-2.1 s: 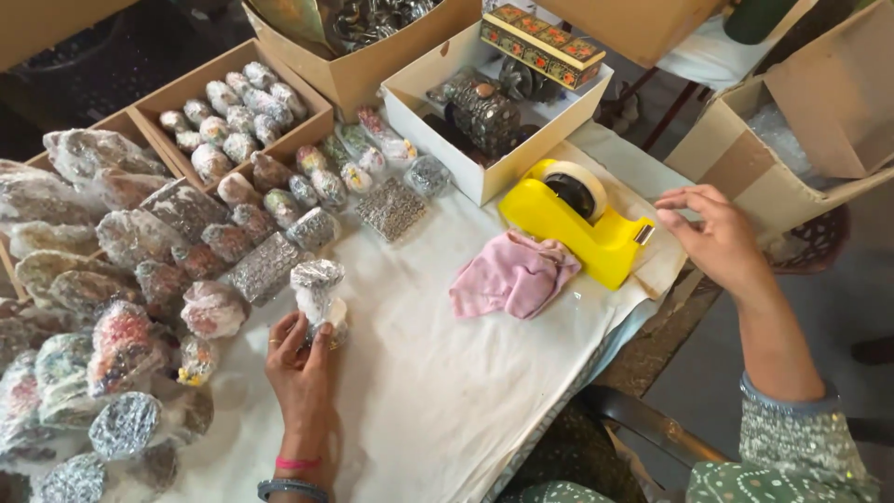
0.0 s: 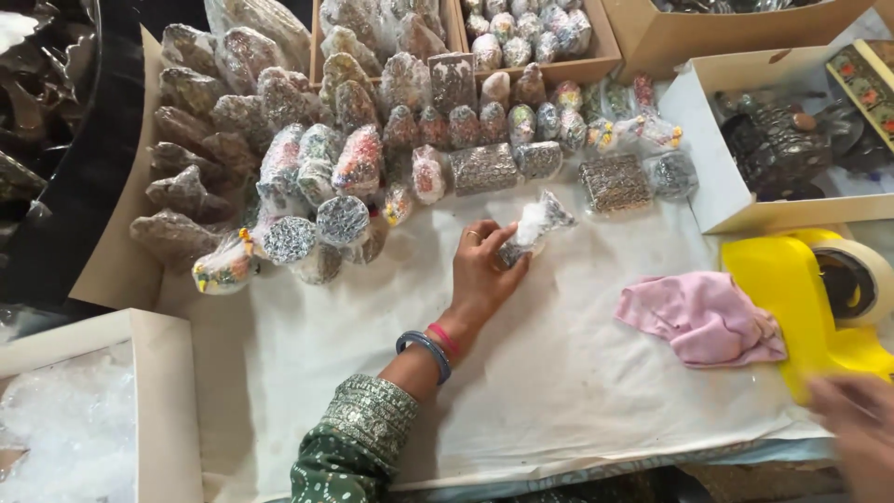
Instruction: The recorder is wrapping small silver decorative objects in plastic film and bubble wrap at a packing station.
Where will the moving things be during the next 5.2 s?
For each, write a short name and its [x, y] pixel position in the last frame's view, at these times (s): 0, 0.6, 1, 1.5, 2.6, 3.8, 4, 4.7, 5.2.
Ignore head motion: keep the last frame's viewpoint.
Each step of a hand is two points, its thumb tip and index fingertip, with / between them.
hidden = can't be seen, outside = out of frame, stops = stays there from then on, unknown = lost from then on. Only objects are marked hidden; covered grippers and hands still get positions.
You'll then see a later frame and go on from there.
plastic-wrapped silver candle holder: [534, 228] [527, 224] [529, 222] [528, 218] [506, 213] [509, 210] [512, 210] [531, 226] [513, 210]
left hand: [525, 255]/[513, 224] [525, 252]/[507, 223] [522, 249]/[507, 221] [517, 245]/[512, 216] [497, 234]/[493, 213] [490, 226]/[506, 214] [489, 221]/[512, 213] [505, 241]/[515, 226] [493, 226]/[501, 210]

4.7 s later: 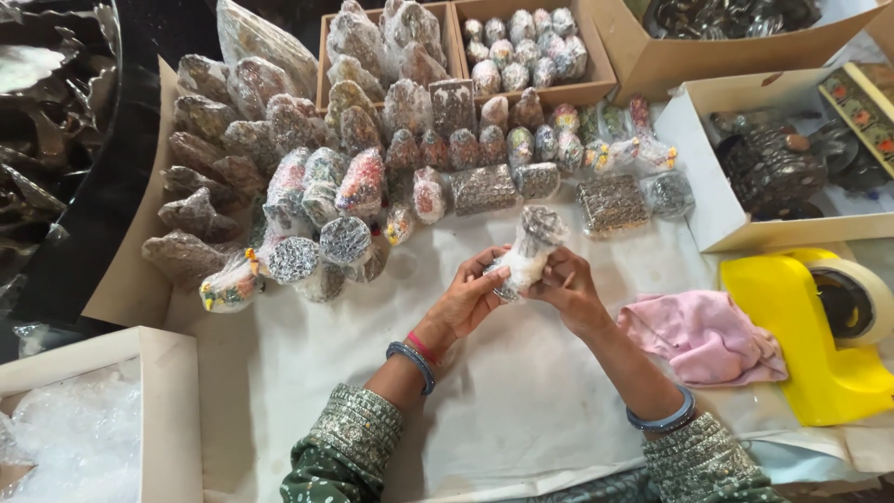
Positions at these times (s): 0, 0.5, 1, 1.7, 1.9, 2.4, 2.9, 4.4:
plastic-wrapped silver candle holder: [529, 253] [511, 236] [514, 237] [512, 239] [507, 235] [502, 239] [511, 235] [502, 233]
left hand: [503, 268]/[514, 252] [492, 252]/[500, 236] [495, 253]/[502, 242] [491, 252]/[506, 243] [485, 248]/[504, 244] [481, 253]/[492, 243] [508, 265]/[499, 240] [491, 252]/[494, 239]
right hand: [526, 290]/[521, 252] [582, 281]/[583, 258] outside outside outside outside [564, 292]/[569, 291] [522, 259]/[532, 246]

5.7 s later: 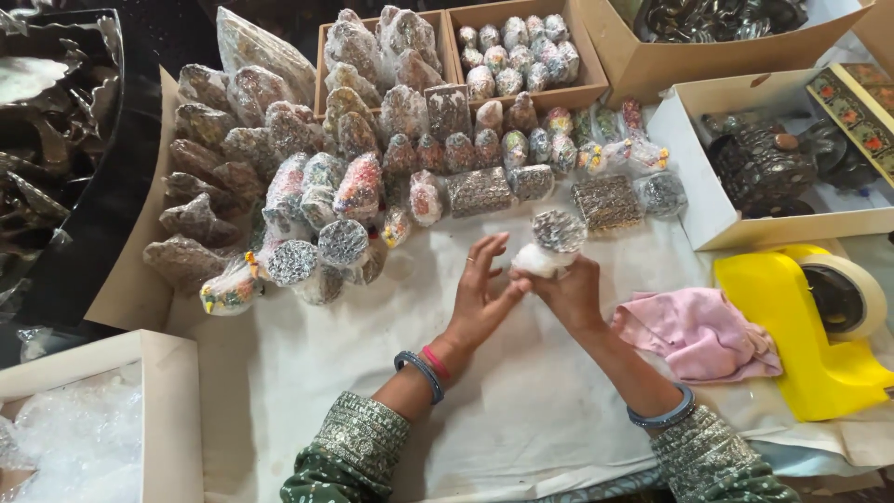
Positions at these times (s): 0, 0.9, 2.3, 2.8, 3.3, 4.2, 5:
plastic-wrapped silver candle holder: [549, 246] [506, 252] [421, 277] [425, 282] [414, 284] [371, 283] [161, 356]
left hand: [525, 282]/[507, 234] [499, 274]/[497, 241] [442, 304]/[416, 272] [435, 309]/[418, 284] [420, 312]/[397, 282] [380, 304]/[370, 270] [195, 357]/[151, 358]
right hand: [513, 274]/[528, 254] [507, 267]/[521, 224] [444, 299]/[452, 246] [463, 269]/[464, 244] [469, 267]/[468, 249] [466, 271]/[464, 258] [458, 273]/[456, 259]

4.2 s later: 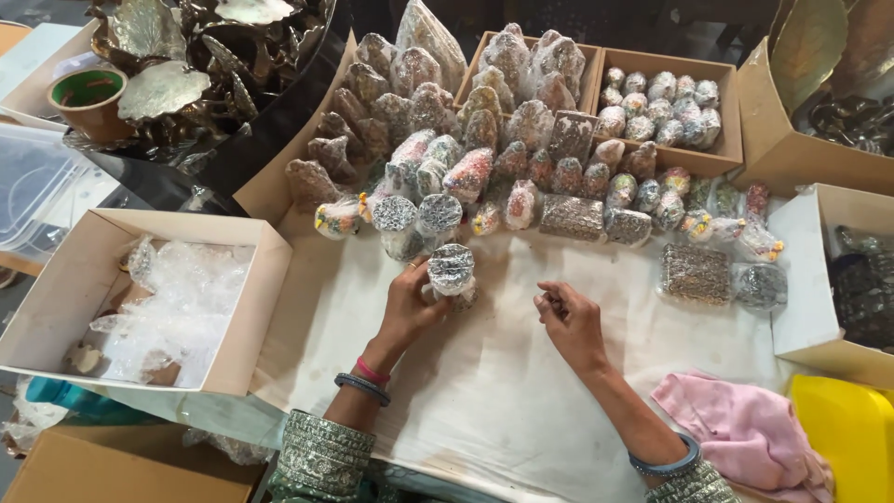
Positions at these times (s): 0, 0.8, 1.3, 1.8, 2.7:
plastic-wrapped silver candle holder: [450, 274] [266, 264] [283, 219] [293, 220] [293, 213]
left hand: [450, 295]/[453, 262] [289, 276]/[258, 263] [302, 238]/[274, 235] [303, 236]/[276, 224] [302, 254]/[283, 246]
right hand: [538, 298]/[540, 286] [530, 297]/[532, 283] [525, 297]/[527, 285] [522, 300]/[524, 288] [521, 301]/[523, 292]

